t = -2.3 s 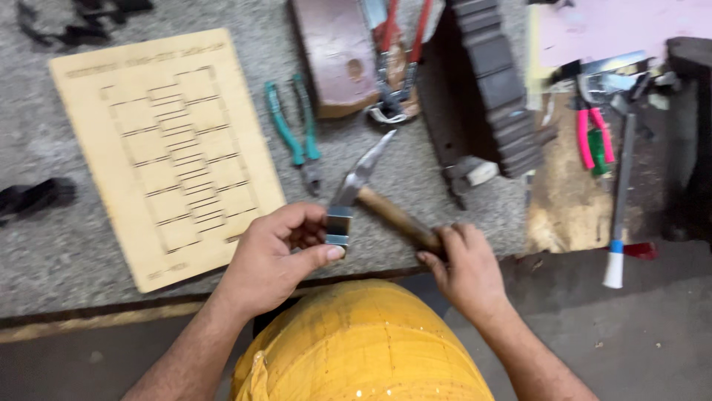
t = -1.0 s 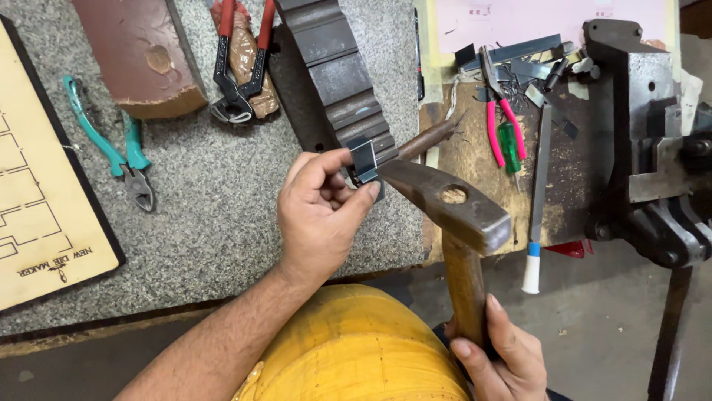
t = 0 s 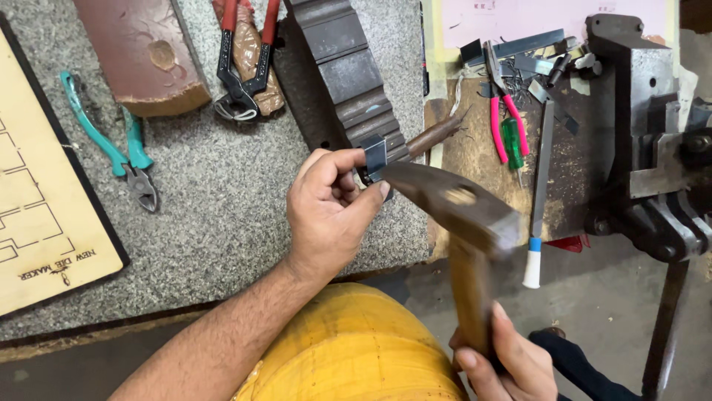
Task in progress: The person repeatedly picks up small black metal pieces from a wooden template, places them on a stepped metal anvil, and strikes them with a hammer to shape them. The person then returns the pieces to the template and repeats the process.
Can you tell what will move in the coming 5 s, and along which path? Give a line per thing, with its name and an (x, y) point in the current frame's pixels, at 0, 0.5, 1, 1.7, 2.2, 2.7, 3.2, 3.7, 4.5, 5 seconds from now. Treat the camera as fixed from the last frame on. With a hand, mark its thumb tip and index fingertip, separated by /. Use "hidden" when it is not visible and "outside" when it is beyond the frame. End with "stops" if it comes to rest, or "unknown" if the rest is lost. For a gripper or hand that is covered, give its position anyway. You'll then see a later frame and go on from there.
wooden-handled cross-peen hammer: (468, 254) (451, 247) (474, 255) (260, 234) (269, 234) stops
bent black steel strip: (374, 157) (372, 156) (371, 160) (57, 281) outside outside outside outside outside outside
left hand: (383, 186)/(369, 161) (381, 185)/(367, 160) (378, 188)/(364, 164) (27, 280)/(58, 253) outside outside outside outside outside outside
right hand: (467, 347)/(487, 302) (459, 343)/(488, 295) (463, 366)/(506, 316) (266, 297)/(257, 272) (30, 276)/(23, 279) (29, 240)/(25, 244) (29, 241)/(19, 243) (26, 246)/(18, 239) (31, 247)/(20, 239) (32, 250)/(28, 238)

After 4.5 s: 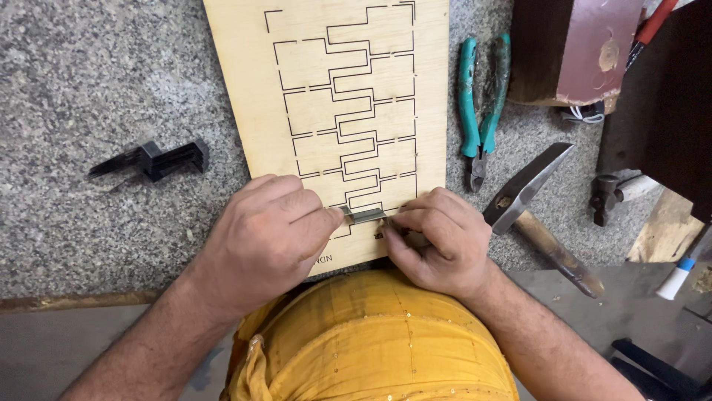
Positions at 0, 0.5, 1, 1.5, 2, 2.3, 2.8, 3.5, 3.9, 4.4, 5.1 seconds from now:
wooden-handled cross-peen hammer: (535, 231) (535, 231) (535, 231) (554, 248) outside outside outside (704, 266) (711, 259) (567, 253) (542, 232)
bent black steel strip: (365, 214) (372, 214) (502, 235) outside outside outside outside outside outside (565, 177) (429, 252)
left hand: (336, 223)/(333, 222) (338, 225)/(339, 219) (502, 257)/(499, 225) outside outside outside outside outside outside (566, 186)/(555, 172) (424, 260)/(419, 250)
right hand: (388, 225)/(400, 221) (388, 228)/(400, 220) (496, 268)/(496, 252) (603, 318)/(616, 299) (694, 358)/outside outside (694, 354)/outside (689, 355)/outside (688, 352)/outside (604, 320)/(639, 297) (449, 276)/(462, 247)

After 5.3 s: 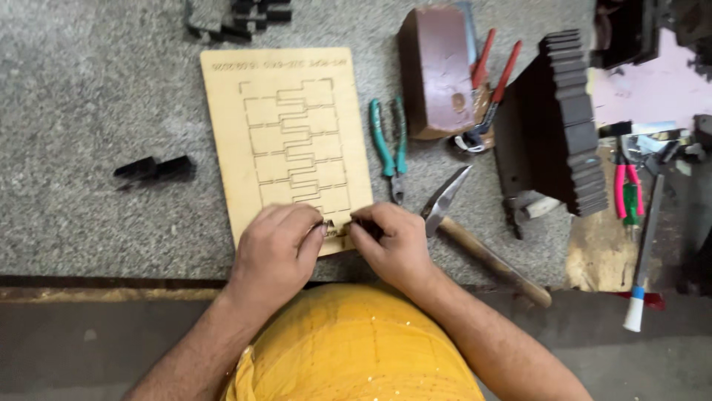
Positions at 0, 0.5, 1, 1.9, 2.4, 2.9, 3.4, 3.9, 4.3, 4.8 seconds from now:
wooden-handled cross-peen hammer: (465, 239) (465, 239) (465, 239) (465, 239) (465, 239) (465, 239) (460, 255) (643, 257) (631, 269) (618, 261)
bent black steel strip: (333, 227) (306, 214) (311, 216) (311, 214) (309, 214) (373, 213) (460, 168) (566, 164) (572, 168) (576, 165)
left hand: (318, 230)/(315, 222) (281, 214)/(282, 209) (286, 218)/(287, 214) (287, 215)/(283, 213) (286, 216)/(284, 210) (376, 221)/(372, 204) (466, 177)/(456, 161) (571, 174)/(557, 165) (579, 171)/(562, 160) (582, 174)/(564, 168)
right hand: (351, 227)/(357, 215) (338, 231)/(344, 209) (339, 224)/(343, 210) (331, 234)/(330, 216) (326, 233)/(330, 217) (396, 241)/(402, 237) (502, 305)/(513, 288) (629, 339)/(661, 295) (625, 337)/(674, 296) (624, 331)/(674, 289)

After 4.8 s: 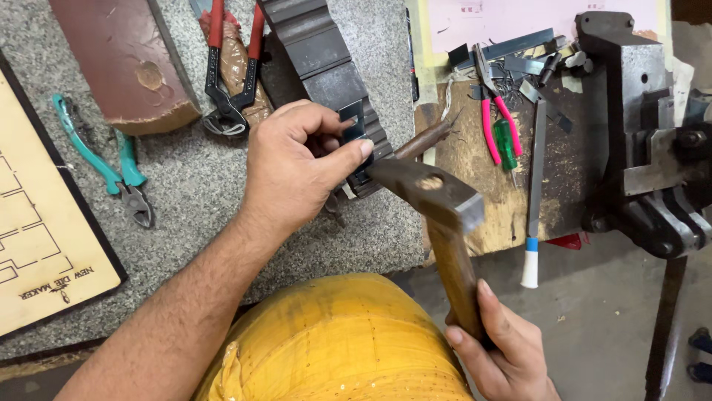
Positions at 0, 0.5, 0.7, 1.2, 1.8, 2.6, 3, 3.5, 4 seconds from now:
wooden-handled cross-peen hammer: (447, 245) (486, 264) (454, 241) (465, 240) (309, 252) (283, 250) stops
bent black steel strip: (356, 136) (357, 140) (358, 138) (357, 138) (30, 226) outside outside outside outside
left hand: (363, 148)/(344, 143) (363, 149)/(339, 144) (364, 148)/(339, 144) (361, 145)/(341, 138) (24, 223)/(12, 199) outside outside outside outside
right hand: (452, 333)/(487, 282) (457, 338)/(501, 291) (452, 333)/(487, 282) (457, 342)/(496, 291) (364, 306)/(348, 273) (148, 308)/(134, 295) (121, 293)/(105, 277) (55, 288)/(40, 268) (26, 288)/(22, 260)

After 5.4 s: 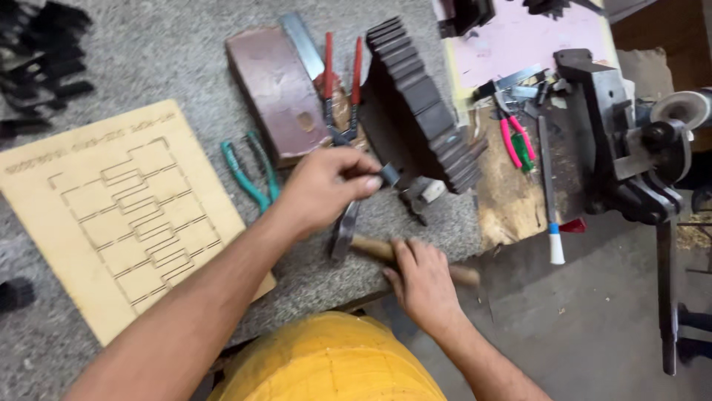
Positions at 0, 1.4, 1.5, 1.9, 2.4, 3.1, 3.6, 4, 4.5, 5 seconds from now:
wooden-handled cross-peen hammer: (378, 250) (474, 172) (472, 176) (442, 238) (371, 258) (382, 260) stops
bent black steel strip: (378, 170) (404, 136) (408, 136) (387, 162) (199, 306) (173, 302) (181, 294) (178, 295) (182, 295) (167, 297)
left hand: (373, 187)/(373, 176) (404, 145)/(396, 143) (404, 143)/(396, 142) (376, 173)/(376, 164) (222, 320)/(211, 289) (160, 315)/(149, 301) (153, 300)/(161, 295) (146, 306)/(153, 308) (144, 304)/(158, 306) (141, 311)/(149, 311)
right hand: (382, 275)/(391, 241) (478, 177)/(465, 142) (481, 188)/(470, 149) (454, 269)/(456, 227) (382, 287)/(382, 257) (284, 309)/(275, 290) (242, 304)/(234, 287) (229, 298)/(221, 284) (226, 296)/(218, 283) (195, 303)/(179, 286)

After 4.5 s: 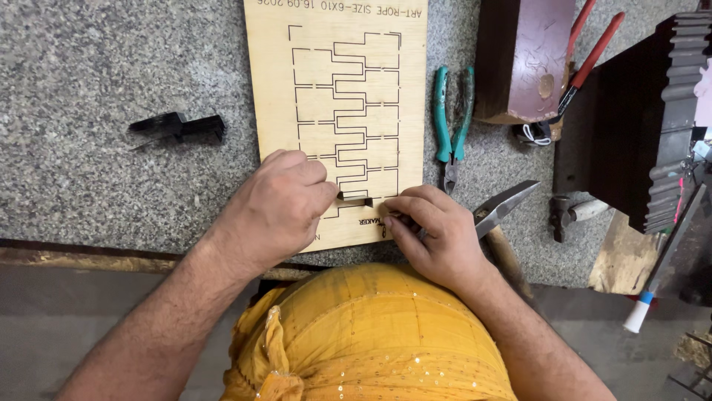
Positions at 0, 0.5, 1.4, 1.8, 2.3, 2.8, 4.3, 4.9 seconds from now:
bent black steel strip: (353, 199) (344, 197) (326, 190) (328, 189) (326, 190) (339, 194) (325, 189) (326, 191)
left hand: (314, 191)/(328, 199) (316, 199)/(325, 202) (304, 191)/(304, 183) (304, 188)/(305, 192) (301, 200)/(311, 176) (298, 193)/(310, 200) (308, 198)/(313, 155) (298, 202)/(311, 152)
right hand: (389, 219)/(389, 203) (364, 213)/(359, 191) (356, 203)/(345, 192) stops

